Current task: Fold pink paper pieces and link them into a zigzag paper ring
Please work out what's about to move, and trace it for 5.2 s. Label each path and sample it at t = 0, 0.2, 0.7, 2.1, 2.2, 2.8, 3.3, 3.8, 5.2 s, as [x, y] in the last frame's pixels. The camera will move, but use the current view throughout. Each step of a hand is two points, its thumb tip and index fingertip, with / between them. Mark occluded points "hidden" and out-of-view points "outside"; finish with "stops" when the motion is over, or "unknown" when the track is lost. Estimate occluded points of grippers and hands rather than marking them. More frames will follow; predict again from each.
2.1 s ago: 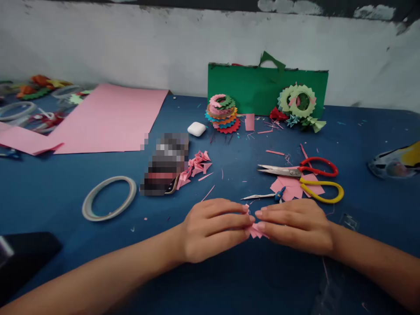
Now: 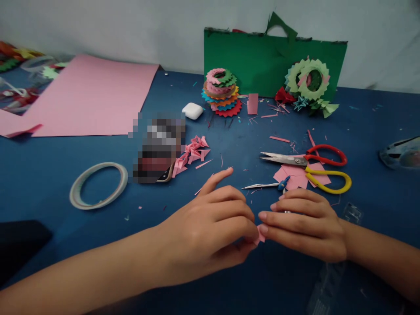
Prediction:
pink zigzag paper ring section: [261, 234] [258, 240] [256, 194] [259, 240] [258, 248] [224, 163] [237, 178] [237, 186] [233, 195]
folded pink paper piece: hidden hidden hidden hidden hidden [237, 158] [247, 174] [245, 183] [246, 183]
left hand: [255, 235]/[255, 241] [255, 239]/[256, 243] [245, 201]/[259, 191] [256, 245]/[263, 241] [256, 254]/[261, 251] [228, 170]/[235, 159] [233, 177]/[240, 169] [236, 184]/[247, 179] [240, 186]/[250, 183]
right hand: [274, 231]/[263, 233] [270, 234]/[259, 233] [267, 198]/[255, 197] [251, 181]/[251, 180] [227, 169]/[225, 162] [236, 160]/[233, 159] [251, 177]/[247, 175] [244, 189]/[248, 186] [243, 190]/[254, 186]

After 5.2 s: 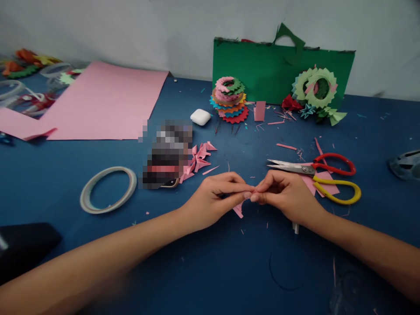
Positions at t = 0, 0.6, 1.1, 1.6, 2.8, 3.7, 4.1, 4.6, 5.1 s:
pink zigzag paper ring section: [241, 204] [243, 198] [253, 214] [255, 221] [254, 219] [253, 203] [257, 226] [262, 249] [259, 229]
folded pink paper piece: hidden hidden hidden hidden hidden hidden hidden [207, 148] [219, 148]
left hand: [248, 195]/[259, 191] [247, 194]/[255, 186] [251, 219]/[252, 221] [250, 225]/[253, 229] [249, 220]/[251, 228] [249, 208]/[256, 202] [256, 227]/[264, 227] [255, 250]/[265, 249] [255, 230]/[265, 230]
right hand: [251, 198]/[262, 194] [254, 195]/[256, 193] [266, 220]/[258, 217] [270, 226]/[263, 228] [266, 216]/[259, 221] [260, 206]/[252, 207] [256, 184]/[254, 187] [210, 152]/[209, 150] unknown

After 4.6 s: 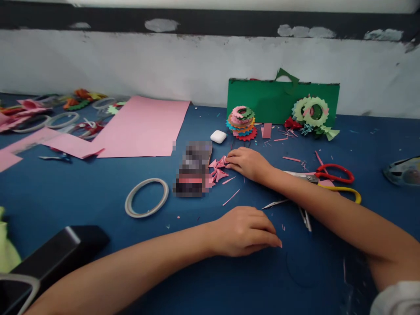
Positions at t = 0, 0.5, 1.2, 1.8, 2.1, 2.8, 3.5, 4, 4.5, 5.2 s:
pink zigzag paper ring section: [278, 244] [275, 226] [261, 199] [254, 199] [255, 199] [258, 200] [259, 200] [257, 202] [260, 199] [259, 203]
folded pink paper piece: [224, 162] [236, 162] [259, 161] [266, 196] [267, 197] [269, 198] [271, 198] [268, 197] hidden hidden
left hand: [273, 245]/[281, 245] [271, 228]/[280, 227] [264, 203]/[261, 194] [262, 203]/[263, 194] [261, 202]/[264, 197] [262, 204]/[268, 198] [263, 205]/[266, 197] [263, 204]/[267, 199] [261, 201]/[267, 193] [264, 207]/[265, 201]

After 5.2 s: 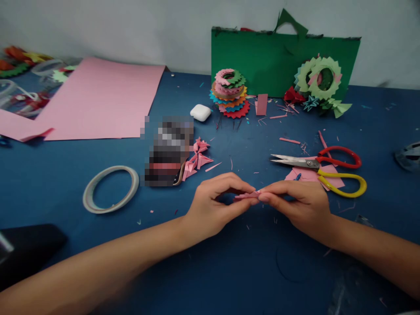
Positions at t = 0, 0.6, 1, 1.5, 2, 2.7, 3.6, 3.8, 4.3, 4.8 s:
pink zigzag paper ring section: [247, 196] [250, 188] [252, 190] [254, 216] [256, 221] [262, 235] [262, 238] [260, 235] [258, 232] [258, 238]
left hand: [254, 201]/[255, 194] [250, 187]/[256, 183] [252, 194]/[258, 188] [251, 218]/[256, 227] [251, 223]/[256, 235] [252, 224]/[252, 232] [253, 225]/[251, 235] [254, 226]/[252, 233] [255, 226]/[252, 230] [262, 242]/[255, 239]
right hand: [263, 197]/[259, 196] [262, 192]/[256, 190] [262, 195]/[255, 192] [276, 219]/[263, 228] [277, 222]/[268, 235] [277, 235]/[267, 241] [270, 231]/[269, 244] [266, 231]/[268, 239] [274, 226]/[268, 233] [279, 231]/[276, 245]

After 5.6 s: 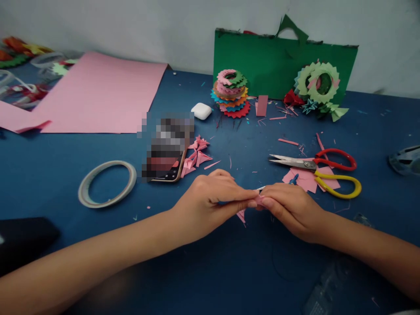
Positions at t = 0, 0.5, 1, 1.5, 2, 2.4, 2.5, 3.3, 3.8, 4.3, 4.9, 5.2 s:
pink zigzag paper ring section: [249, 205] [253, 204] [249, 208] [255, 208] [261, 209] [255, 205] [255, 210] [251, 199] [239, 216] [241, 215] [244, 211] [244, 208]
folded pink paper piece: hidden hidden hidden hidden hidden hidden hidden hidden [201, 145] [230, 164] [264, 184] [259, 187]
left hand: [252, 204]/[264, 200] [248, 207]/[247, 214] [247, 218]/[245, 227] [248, 218]/[248, 226] [250, 219]/[255, 223] [246, 226]/[253, 234] [247, 228]/[253, 235] [252, 216]/[253, 218] [202, 158]/[199, 155] [224, 168]/[236, 165] [255, 219]/[255, 198] [249, 208]/[255, 199]
right hand: [265, 202]/[260, 212] [269, 215]/[263, 212] [271, 227]/[261, 225] [272, 231]/[262, 232] [278, 239]/[267, 241] [281, 230]/[267, 236] [283, 229]/[270, 232] [267, 210]/[260, 208] [252, 208]/[249, 198] [259, 192]/[257, 188] [264, 184]/[258, 174] [262, 188]/[258, 184]

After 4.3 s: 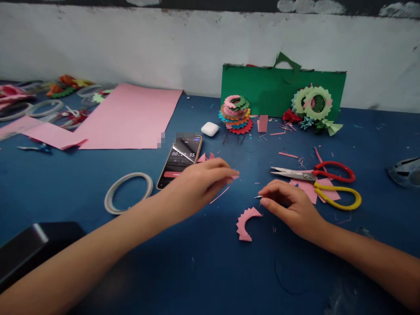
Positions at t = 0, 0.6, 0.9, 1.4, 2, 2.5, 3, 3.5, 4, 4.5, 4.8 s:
pink zigzag paper ring section: [244, 223] [247, 220] [247, 217] [249, 209] [252, 215] [251, 217] [251, 222] [252, 213] [252, 219] [254, 217] [252, 214]
folded pink paper piece: [234, 176] [265, 194] [261, 197] [256, 206] [258, 208] [258, 209] [256, 209] [255, 209] [257, 208] [257, 212] [258, 205]
left hand: [230, 180]/[240, 177] [257, 228]/[257, 207] [252, 217]/[257, 209] [251, 208]/[255, 200] [252, 213]/[257, 203] [252, 213]/[257, 203] [250, 213]/[253, 206] [250, 214]/[253, 207] [252, 215]/[253, 206] [252, 215]/[257, 207] [250, 210]/[256, 202]
right hand: [261, 202]/[259, 198] [265, 194]/[259, 185] [263, 198]/[260, 194] [258, 210]/[260, 208] [259, 210]/[262, 209] [256, 211]/[260, 208] [257, 211]/[262, 212] [256, 214]/[262, 215] [258, 210]/[263, 212] [256, 212]/[261, 206] [259, 208]/[259, 205]

